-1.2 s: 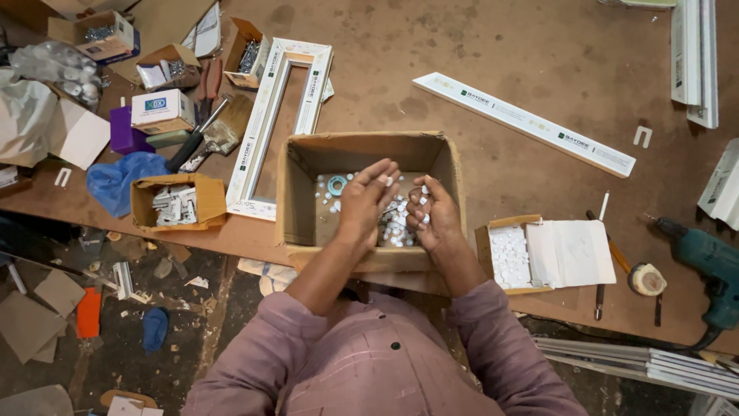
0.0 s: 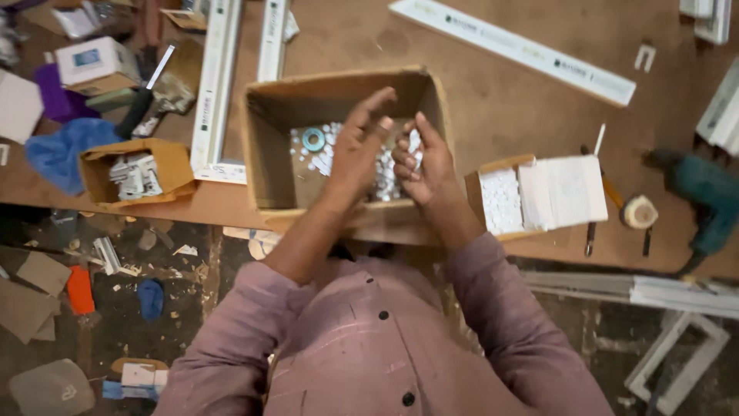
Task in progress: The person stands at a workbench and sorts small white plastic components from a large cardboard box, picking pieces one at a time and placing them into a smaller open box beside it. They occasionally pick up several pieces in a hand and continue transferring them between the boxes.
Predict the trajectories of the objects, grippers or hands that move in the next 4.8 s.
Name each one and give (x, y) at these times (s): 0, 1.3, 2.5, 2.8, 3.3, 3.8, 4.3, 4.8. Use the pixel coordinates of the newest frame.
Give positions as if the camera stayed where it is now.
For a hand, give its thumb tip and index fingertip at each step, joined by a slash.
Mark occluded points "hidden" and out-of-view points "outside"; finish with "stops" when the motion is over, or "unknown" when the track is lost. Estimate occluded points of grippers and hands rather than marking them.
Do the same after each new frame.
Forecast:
handful of small white plastic caps: hidden hidden hidden (411, 146) (436, 143) (460, 140) hidden hidden
left hand: (388, 123)/(388, 93) (419, 163)/(416, 149) (414, 165)/(422, 160) (424, 147)/(430, 145) (425, 176)/(422, 158) (419, 177)/(427, 166) (420, 171)/(418, 164) (414, 123)/(412, 138)
right hand: (428, 113)/(414, 127) (519, 273)/(524, 266) (480, 326)/(483, 322) (481, 336)/(485, 332) (482, 344)/(486, 340) (473, 344)/(475, 340) (467, 349)/(470, 345) (469, 335)/(471, 331)

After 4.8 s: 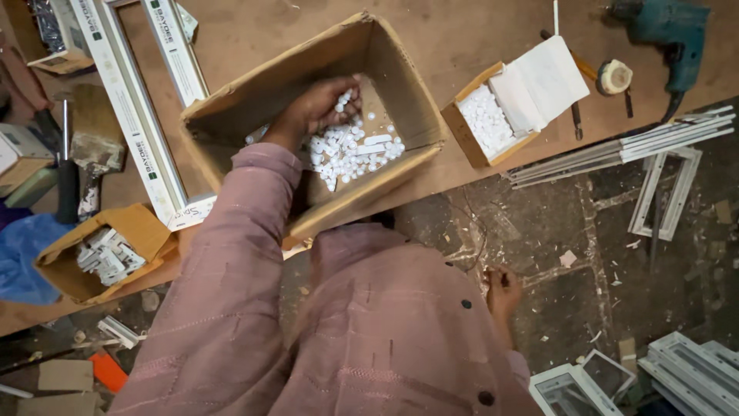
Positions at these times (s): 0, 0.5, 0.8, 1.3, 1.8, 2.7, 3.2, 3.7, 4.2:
handful of small white plastic caps: hidden hidden hidden hidden (341, 84) (316, 113) (324, 108) (324, 100) (335, 98)
left hand: (362, 73)/(366, 89) (357, 113)/(361, 107) (369, 116)/(368, 106) (373, 113)/(371, 106) (344, 69)/(345, 87) (317, 110)/(307, 103) (312, 109)/(310, 100) (315, 115)/(308, 96) (326, 112)/(316, 90)
right hand: (493, 255)/(493, 250) (493, 256)/(491, 250) (492, 259)/(490, 254) (497, 247)/(489, 250) (491, 150)/(478, 139) (343, 77)/(321, 81) (349, 82)/(334, 76) (349, 82)/(342, 70) (348, 69)/(337, 77)

